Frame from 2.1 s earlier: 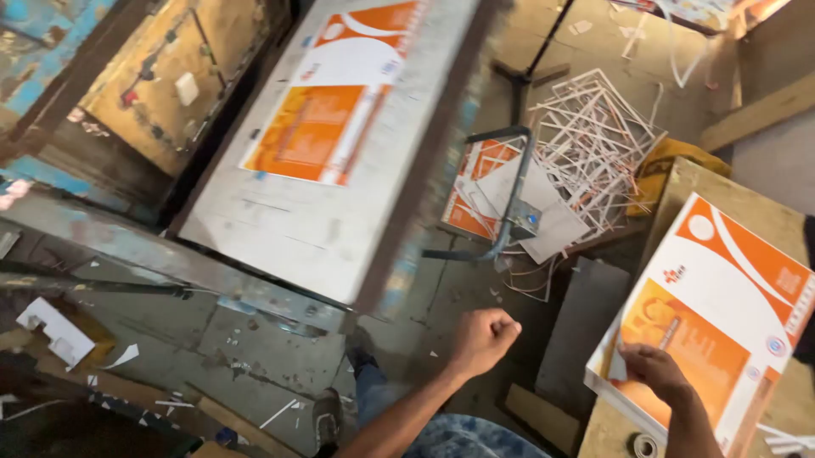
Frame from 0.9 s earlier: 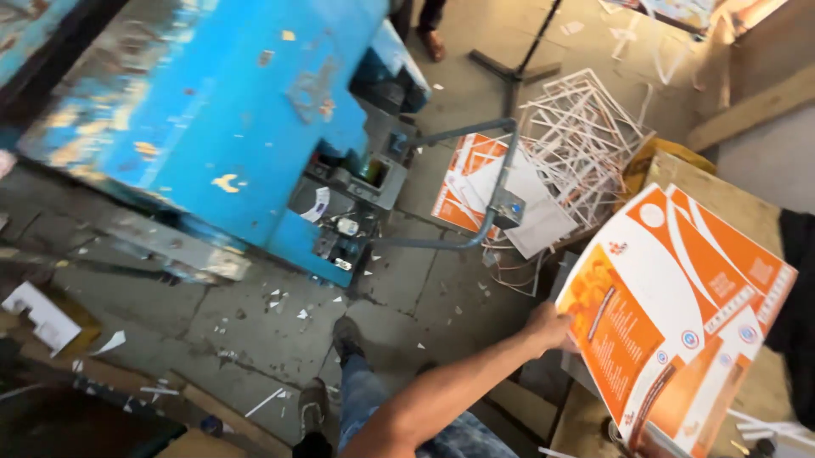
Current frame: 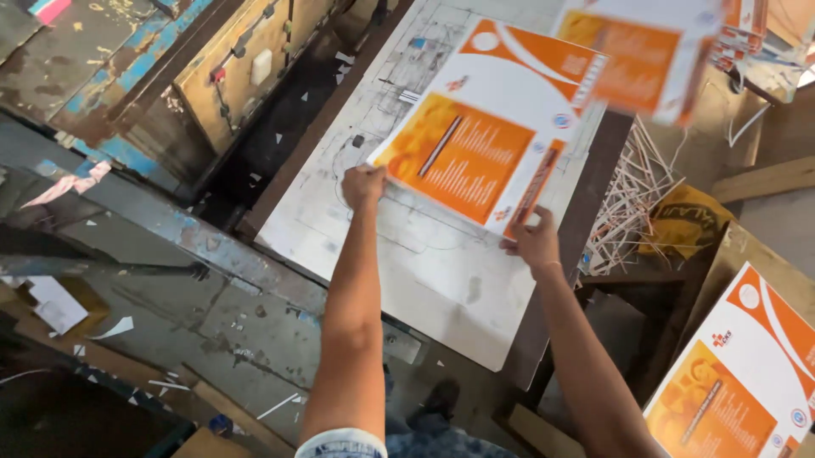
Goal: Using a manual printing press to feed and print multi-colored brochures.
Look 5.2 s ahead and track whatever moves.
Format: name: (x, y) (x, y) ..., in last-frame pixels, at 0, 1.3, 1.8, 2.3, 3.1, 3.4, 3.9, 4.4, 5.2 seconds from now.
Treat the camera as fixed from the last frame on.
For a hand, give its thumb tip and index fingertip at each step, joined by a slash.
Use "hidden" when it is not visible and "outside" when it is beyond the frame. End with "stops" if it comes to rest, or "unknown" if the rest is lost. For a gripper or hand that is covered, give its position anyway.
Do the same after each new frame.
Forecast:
orange and white brochure sheet: (490, 125) (404, 95) (404, 95) (404, 95) (404, 95) (404, 95) hidden hidden hidden
orange and white brochure sheet: (745, 375) (744, 380) (743, 385) (717, 384) (572, 80) (458, 105) stops
orange and white brochure sheet: hidden hidden (755, 372) (755, 372) (755, 372) (755, 372) (755, 372) (755, 372) (703, 380)
left hand: (385, 167)/(379, 174) (607, 412)/(598, 411) (684, 442)/(669, 422) (663, 389)/(659, 395) (409, 124)/(420, 130) (363, 168)/(354, 170) (321, 181)/(318, 187) (464, 316)/(458, 326) (663, 453)/(655, 434)
right hand: (515, 222)/(530, 207) (658, 389)/(655, 397) (695, 417)/(690, 415) outside (566, 238)/(569, 215) (493, 211)/(511, 195) (620, 269)/(615, 264) (652, 394)/(644, 401) (662, 414)/(661, 420)

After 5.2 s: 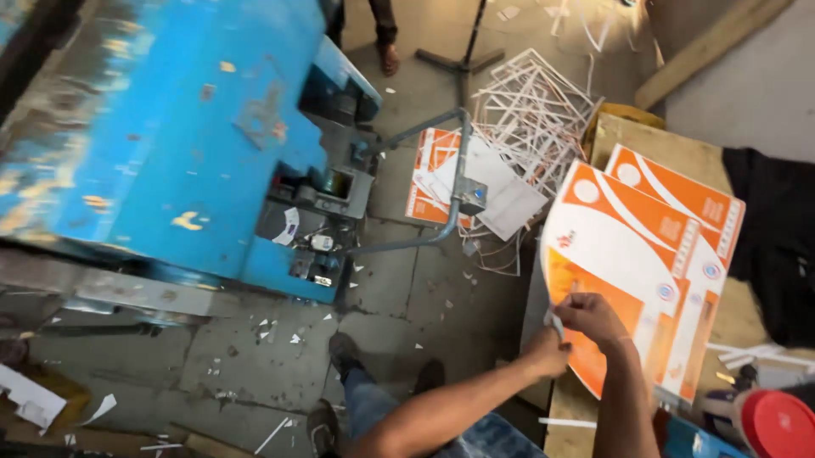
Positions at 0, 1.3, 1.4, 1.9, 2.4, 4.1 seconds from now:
orange and white brochure sheet: (618, 274) (479, 66) (368, 44) (239, 84) (205, 77) hidden
orange and white brochure sheet: (694, 254) (694, 254) (694, 254) (694, 254) (694, 254) (588, 276)
left hand: (573, 348)/(567, 334) (348, 147)/(359, 142) (263, 141)/(281, 140) (222, 176)/(215, 185) (96, 231)/(100, 237) (533, 299)/(537, 306)
right hand: (558, 311)/(561, 317) (480, 237)/(481, 223) (416, 195)/(415, 182) (331, 179)/(351, 155) (556, 295)/(578, 323) (602, 399)/(596, 379)

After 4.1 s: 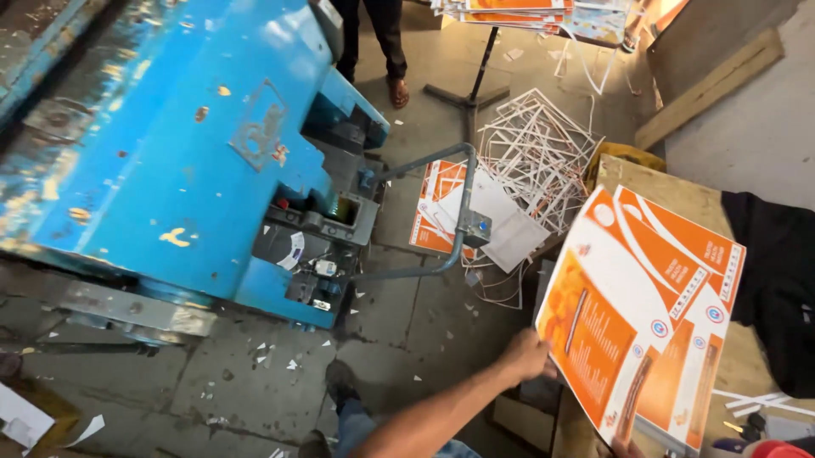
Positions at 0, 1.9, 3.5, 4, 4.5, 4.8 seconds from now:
orange and white brochure sheet: (605, 318) outside stops
orange and white brochure sheet: (688, 299) (688, 299) (589, 304) (528, 194) (324, 130) (305, 150)
left hand: (551, 341)/(555, 348) (178, 281)/(182, 283) (521, 373)/(515, 375) (420, 236)/(432, 235) (236, 206)/(239, 214) (218, 222)/(213, 230)
right hand: (625, 448)/(618, 426) (572, 354)/(572, 360) unknown

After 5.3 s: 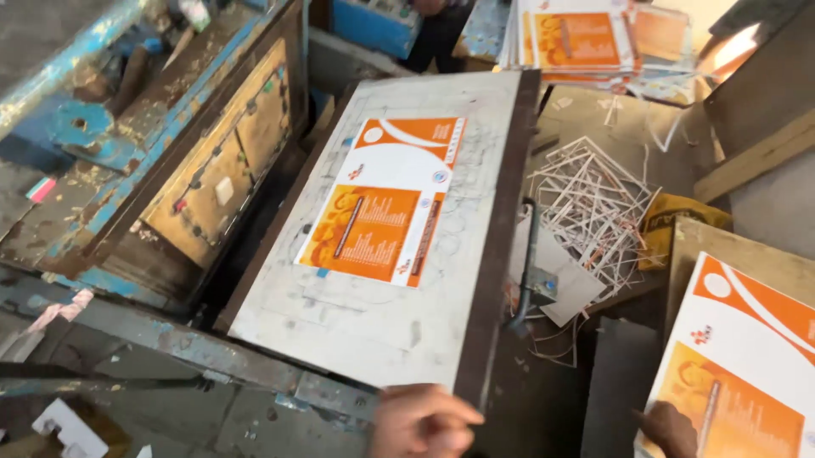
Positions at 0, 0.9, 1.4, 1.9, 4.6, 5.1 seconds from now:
orange and white brochure sheet: (739, 369) (774, 401) (717, 362) (648, 317) hidden hidden
orange and white brochure sheet: hidden hidden outside outside hidden (676, 341)
left hand: (463, 415)/(464, 416) outside unknown
right hand: (639, 410)/(662, 418) (660, 400)/(654, 403) unknown

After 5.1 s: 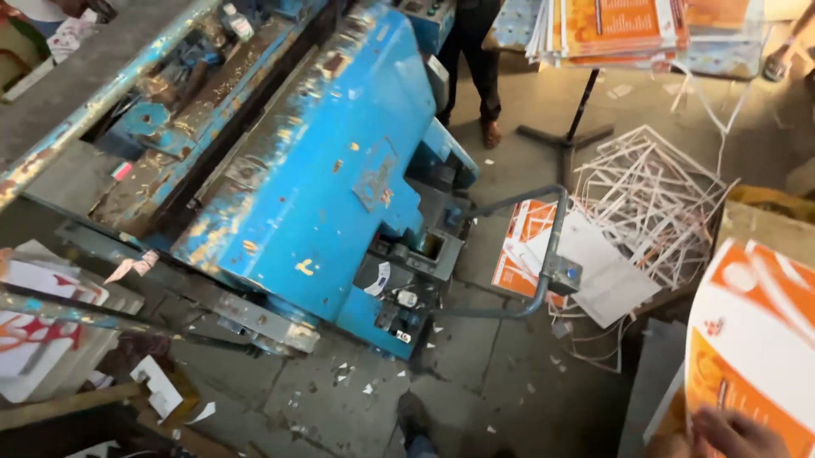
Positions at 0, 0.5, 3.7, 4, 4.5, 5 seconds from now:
orange and white brochure sheet: (751, 356) (657, 247) (598, 11) stops
orange and white brochure sheet: hidden (692, 341) (631, 320) (444, 146) (346, 168) (335, 168)

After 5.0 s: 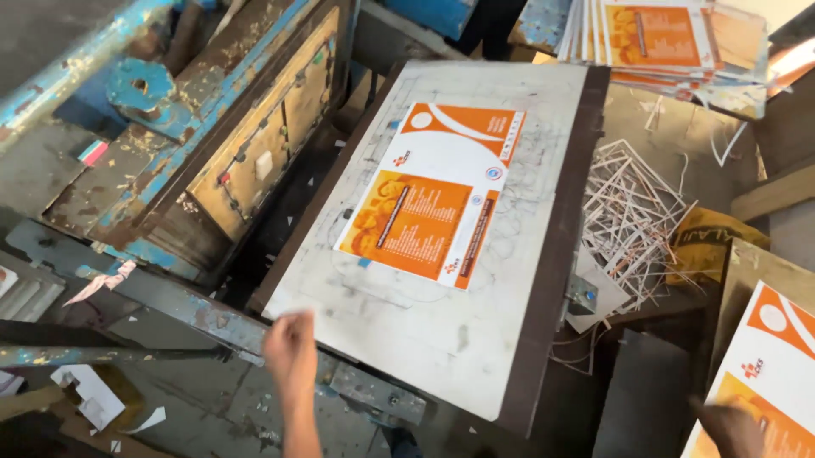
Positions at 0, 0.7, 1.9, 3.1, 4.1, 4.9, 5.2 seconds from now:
orange and white brochure sheet: (764, 382) (762, 409) (712, 398) (440, 192) (425, 235) hidden hidden
orange and white brochure sheet: hidden hidden (780, 406) (780, 406) (763, 393) (707, 397) (695, 393)
left hand: (309, 314)/(309, 321) outside (637, 431)/(637, 441) (352, 257)/(343, 260) (575, 439)/(572, 441) outside (622, 440)/(629, 451)
right hand: (679, 384)/(687, 394) (660, 420)/(655, 425) outside (481, 286)/(495, 264) (677, 425)/(672, 427) outside outside

